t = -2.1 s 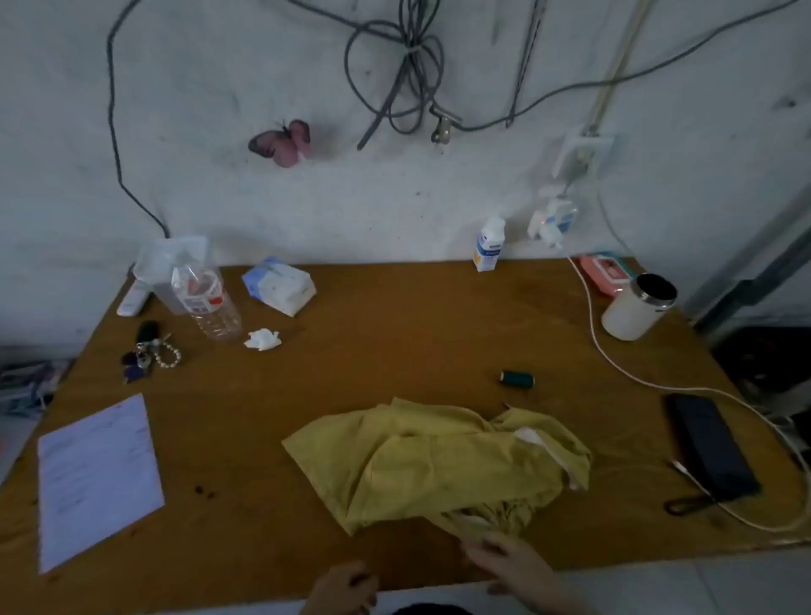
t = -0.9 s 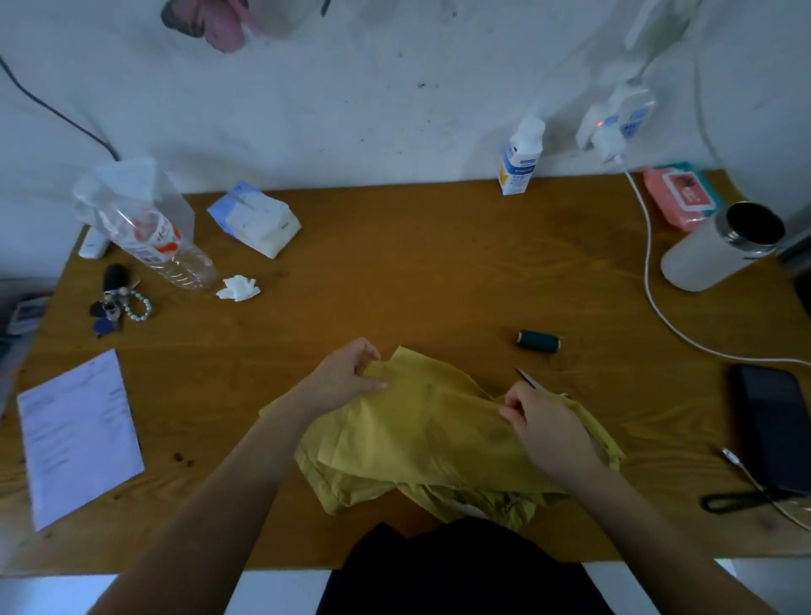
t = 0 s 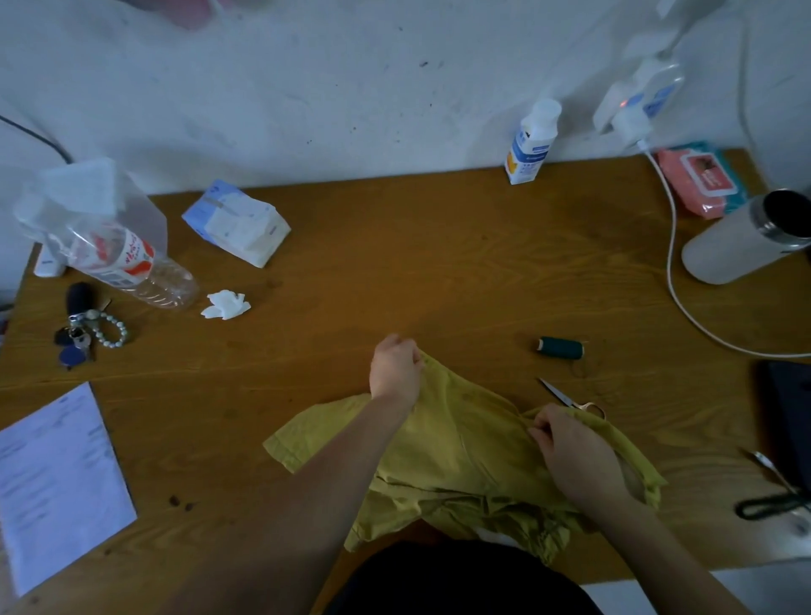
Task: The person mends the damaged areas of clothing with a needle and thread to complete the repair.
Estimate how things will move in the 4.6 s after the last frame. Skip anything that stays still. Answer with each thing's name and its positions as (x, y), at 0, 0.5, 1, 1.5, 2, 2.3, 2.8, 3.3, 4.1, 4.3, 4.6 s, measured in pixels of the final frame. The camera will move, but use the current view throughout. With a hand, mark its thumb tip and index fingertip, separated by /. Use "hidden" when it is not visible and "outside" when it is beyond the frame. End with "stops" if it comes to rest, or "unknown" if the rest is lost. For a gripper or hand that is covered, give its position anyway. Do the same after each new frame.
mustard yellow shorts: (463, 457) (465, 458) (479, 526) (476, 568) (478, 582) (487, 602) outside outside outside outside outside
left hand: (413, 358)/(413, 364) (396, 365)/(396, 363) (353, 454)/(358, 441) (324, 521)/(331, 498) (303, 512)/(331, 525) (300, 493)/(331, 514) (383, 543)/(418, 533) (381, 455)/(434, 538) (491, 592)/(482, 535) outside/(518, 498) (525, 565)/(525, 521)
right hand: (527, 422)/(532, 428) (545, 423)/(548, 430) (592, 468)/(576, 467) (611, 481)/(596, 496) (610, 501)/(596, 515) (620, 524)/(591, 527) (595, 515)/(572, 532) (551, 523)/(541, 547) (551, 505)/(547, 544) (550, 505)/(543, 537) (557, 498)/(547, 529)

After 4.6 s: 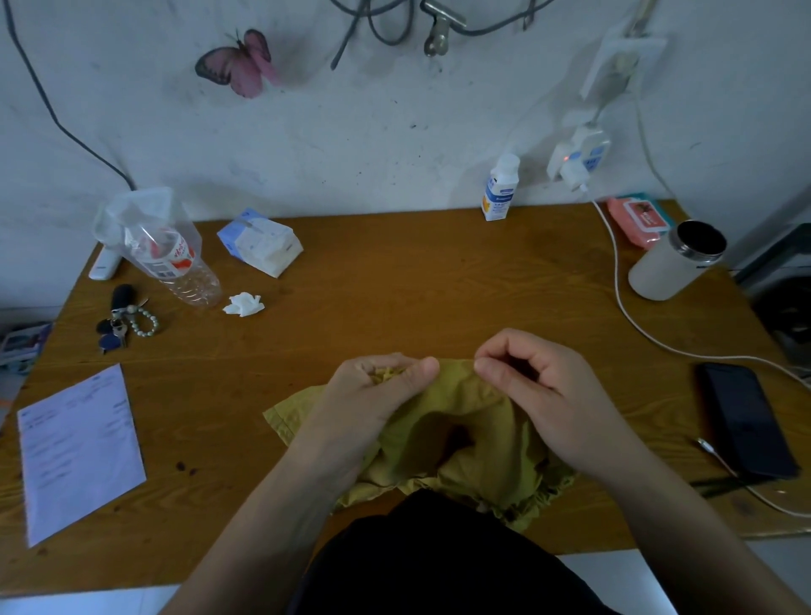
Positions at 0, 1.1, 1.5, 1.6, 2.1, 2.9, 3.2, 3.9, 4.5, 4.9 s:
mustard yellow shorts: (444, 437) (453, 423) (462, 419) (462, 418) (465, 413) (472, 404) (474, 401) (482, 384) (476, 381) (457, 390)
dark green thread spool: (523, 346) (523, 346) (523, 346) (523, 346) (522, 346) (506, 354) stops
sewing needle with thread: hidden hidden hidden hidden hidden hidden (526, 351) (522, 353) (558, 271) (529, 272)
left hand: (439, 367)/(452, 376) (472, 377)/(472, 384) (477, 372)/(472, 379) unknown
right hand: (472, 359)/(465, 378) (490, 375)/(482, 381) (560, 339)/(552, 340) (571, 333)/(566, 333) (526, 342)/(527, 333) (529, 345)/(529, 335) (529, 349)/(528, 348) (530, 349)/(522, 349) (566, 274)/(562, 272) (533, 289)/(525, 287)

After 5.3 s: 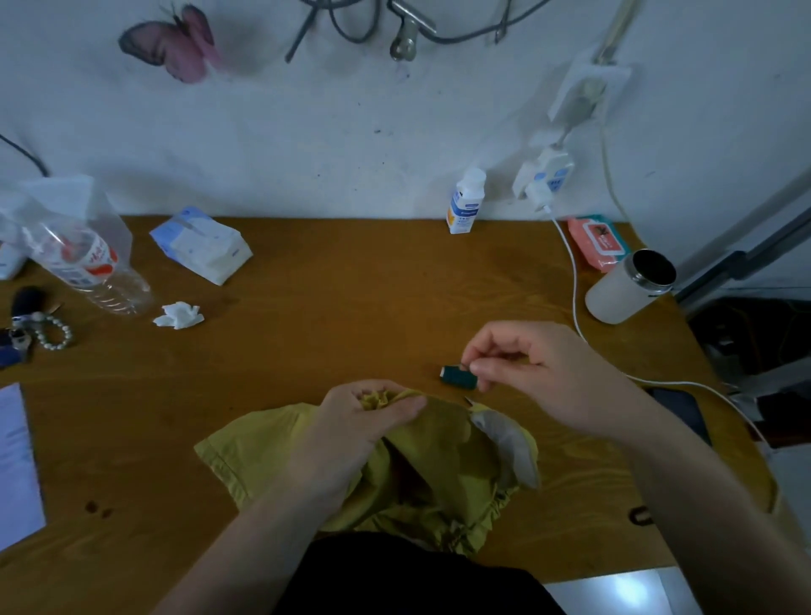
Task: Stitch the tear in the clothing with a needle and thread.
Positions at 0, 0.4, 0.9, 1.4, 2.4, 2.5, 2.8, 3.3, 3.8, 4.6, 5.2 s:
mustard yellow shorts: (403, 467) (399, 476) (400, 476) (389, 471) (400, 471) (401, 470) (392, 468) (375, 479) (372, 489) (375, 485) (381, 485)
sewing needle with thread: (465, 366) (457, 330) (462, 322) (475, 341) (534, 274) (547, 267) (632, 228) (422, 384) (405, 408) (415, 399) (411, 388)
left hand: (433, 399)/(436, 415) (452, 389)/(461, 395) (442, 395)/(448, 396) (399, 381)/(402, 380) (409, 386)/(416, 386) (402, 385)/(415, 386) (387, 380)/(394, 381) (387, 399)/(398, 402) (386, 405)/(403, 417) (388, 400)/(402, 405) (401, 395)/(409, 385)
right hand: (466, 361)/(456, 371) (459, 347)/(442, 350) (463, 337)/(457, 335) (468, 359)/(441, 342) (517, 288)/(506, 276) (531, 277)/(513, 266) (636, 230)/(629, 217) (423, 378)/(402, 378) (411, 408)/(399, 423) (417, 397)/(405, 425) (412, 388)/(400, 386)

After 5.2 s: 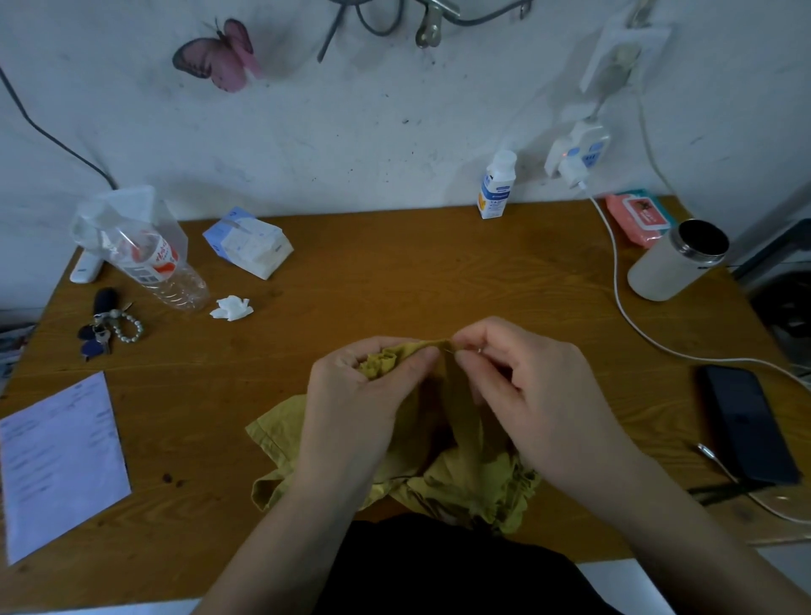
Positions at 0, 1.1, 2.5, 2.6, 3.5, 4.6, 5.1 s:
mustard yellow shorts: (424, 437) (432, 438) (409, 444) (409, 445) (405, 436) (374, 420) (369, 420)
sewing needle with thread: (449, 351) (459, 359) (414, 352) (411, 349) (443, 289) (631, 292) (663, 298)
left hand: (440, 352)/(447, 346) (451, 373)/(467, 377) (435, 364)/(445, 375) (434, 358)/(443, 373) (417, 352)/(430, 358) (303, 321)/(305, 329) (295, 322)/(300, 329)
right hand: (450, 350)/(438, 351) (457, 358)/(450, 381) (423, 338)/(417, 348) (428, 331)/(416, 343) (432, 299)/(417, 315) (637, 293)/(629, 287) unknown

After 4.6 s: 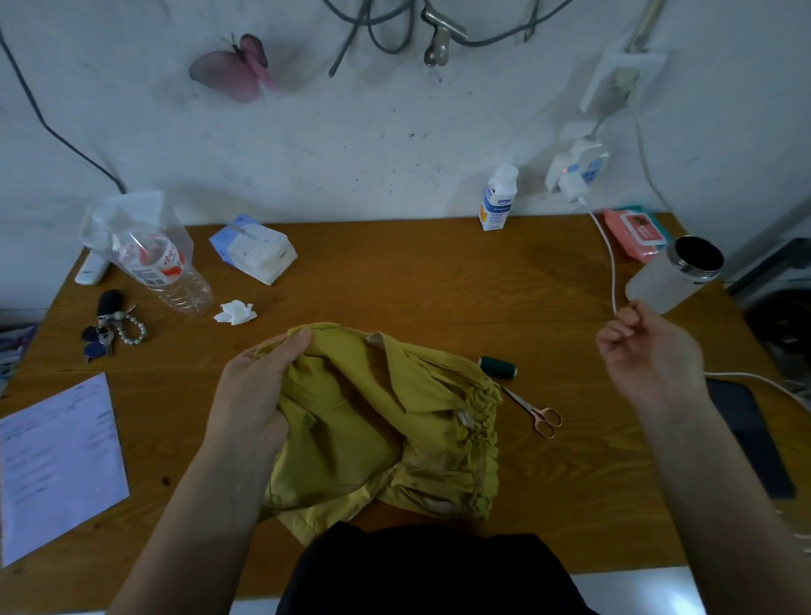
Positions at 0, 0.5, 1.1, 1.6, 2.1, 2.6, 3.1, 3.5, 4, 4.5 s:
mustard yellow shorts: (378, 425) (373, 425) (368, 423) (382, 426) (379, 428) (384, 427) (386, 429) (389, 431) stops
sewing needle with thread: (630, 304) (661, 311) (698, 320) (514, 288) (406, 343) (410, 343) (410, 345) (418, 349) (423, 350) (424, 352)
left hand: (311, 326)/(312, 334) (304, 327)/(307, 334) (298, 326)/(303, 330) (363, 339)/(375, 340) (392, 350)/(402, 351) (392, 350)/(404, 349) (397, 350)/(410, 350) (402, 345)/(415, 347) (414, 347)/(425, 346) (417, 348)/(423, 350)

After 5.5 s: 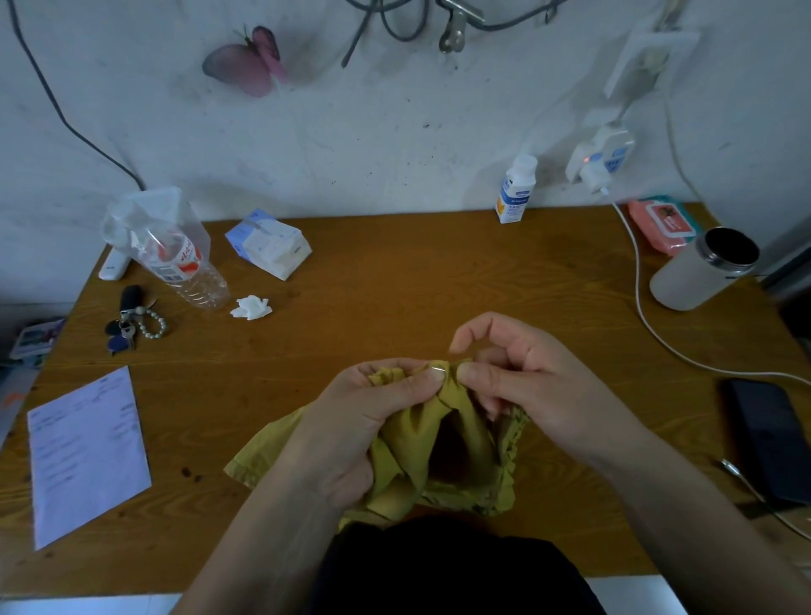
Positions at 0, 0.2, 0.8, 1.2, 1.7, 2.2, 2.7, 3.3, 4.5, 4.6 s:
mustard yellow shorts: (412, 440) (411, 440) (401, 438) (398, 438) (401, 433) (392, 423) (389, 422) (382, 420) (388, 430) (388, 433)
sewing needle with thread: (440, 369) (430, 367) (411, 352) (407, 343) (433, 293) (565, 273) (661, 299) (717, 325) (458, 334) (427, 344)
left hand: (449, 391)/(459, 383) (452, 388)/(459, 384) (434, 368)/(437, 365) (422, 349)/(438, 356) (408, 335)/(422, 340) (349, 322)/(356, 322) (333, 325)/(337, 327) (326, 319)/(329, 323) (397, 345)/(402, 342) (406, 350)/(414, 345)
right hand: (451, 366)/(446, 360) (445, 361)/(434, 355) (421, 340)/(416, 342) (421, 321)/(407, 333) (436, 290)/(420, 305) (564, 278)/(561, 278) (661, 305)/(659, 292) (712, 337)/(718, 328) (463, 329)/(449, 340) (434, 342)/(423, 348)

